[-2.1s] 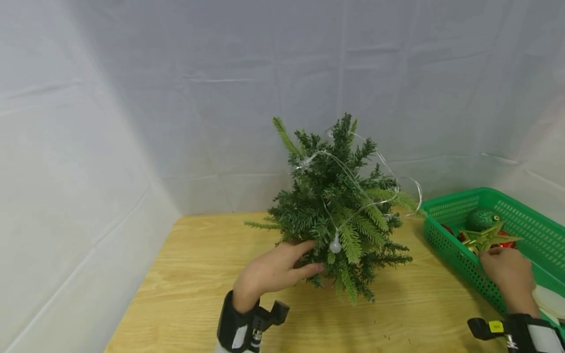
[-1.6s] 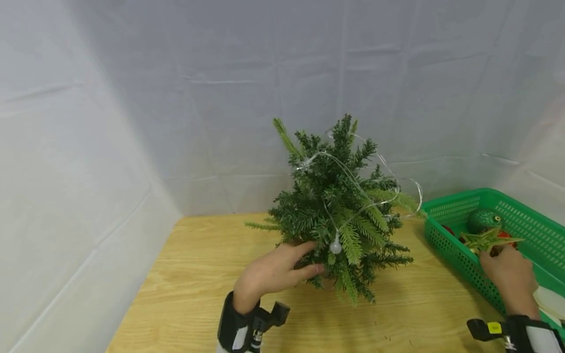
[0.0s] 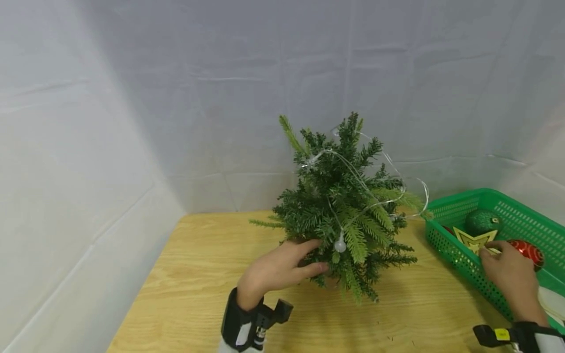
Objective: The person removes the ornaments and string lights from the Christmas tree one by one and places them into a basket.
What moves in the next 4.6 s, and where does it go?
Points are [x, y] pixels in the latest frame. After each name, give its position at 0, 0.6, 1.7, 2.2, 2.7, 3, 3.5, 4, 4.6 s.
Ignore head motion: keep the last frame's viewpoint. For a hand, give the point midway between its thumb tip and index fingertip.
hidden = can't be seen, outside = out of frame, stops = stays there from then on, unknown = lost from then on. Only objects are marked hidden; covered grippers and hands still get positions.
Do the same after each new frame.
gold star tree topper: [477, 242] [464, 240] stops
clear string lights: [364, 185] [364, 185] [364, 185] [364, 185] [364, 185] [365, 186] [366, 186] [374, 182] [381, 183]
right hand: [473, 244] [431, 194] [381, 152] [377, 154] [375, 161] [375, 184] [377, 171] [401, 145] [433, 142]

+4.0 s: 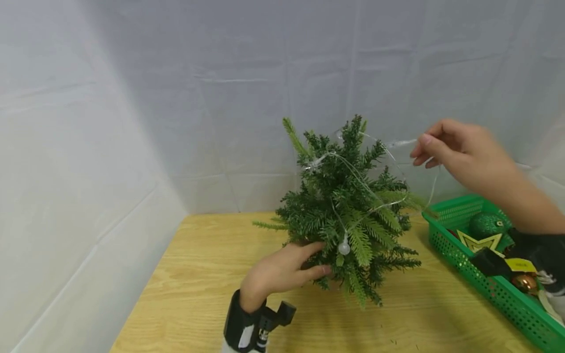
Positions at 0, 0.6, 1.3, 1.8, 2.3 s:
right hand: [405, 147] [437, 144] [390, 177] unknown

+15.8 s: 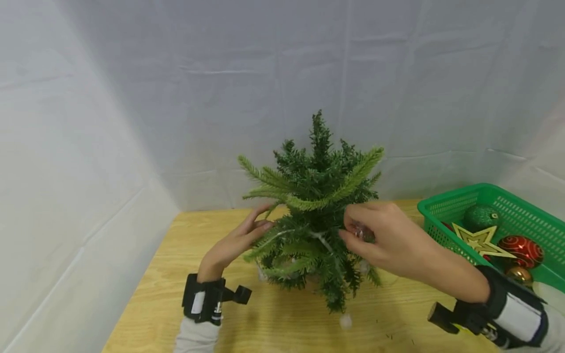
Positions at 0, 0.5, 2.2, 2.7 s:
clear string lights: [327, 244] [296, 236] [296, 235] [311, 231]
right hand: [336, 235] [300, 235] [306, 245] [321, 234]

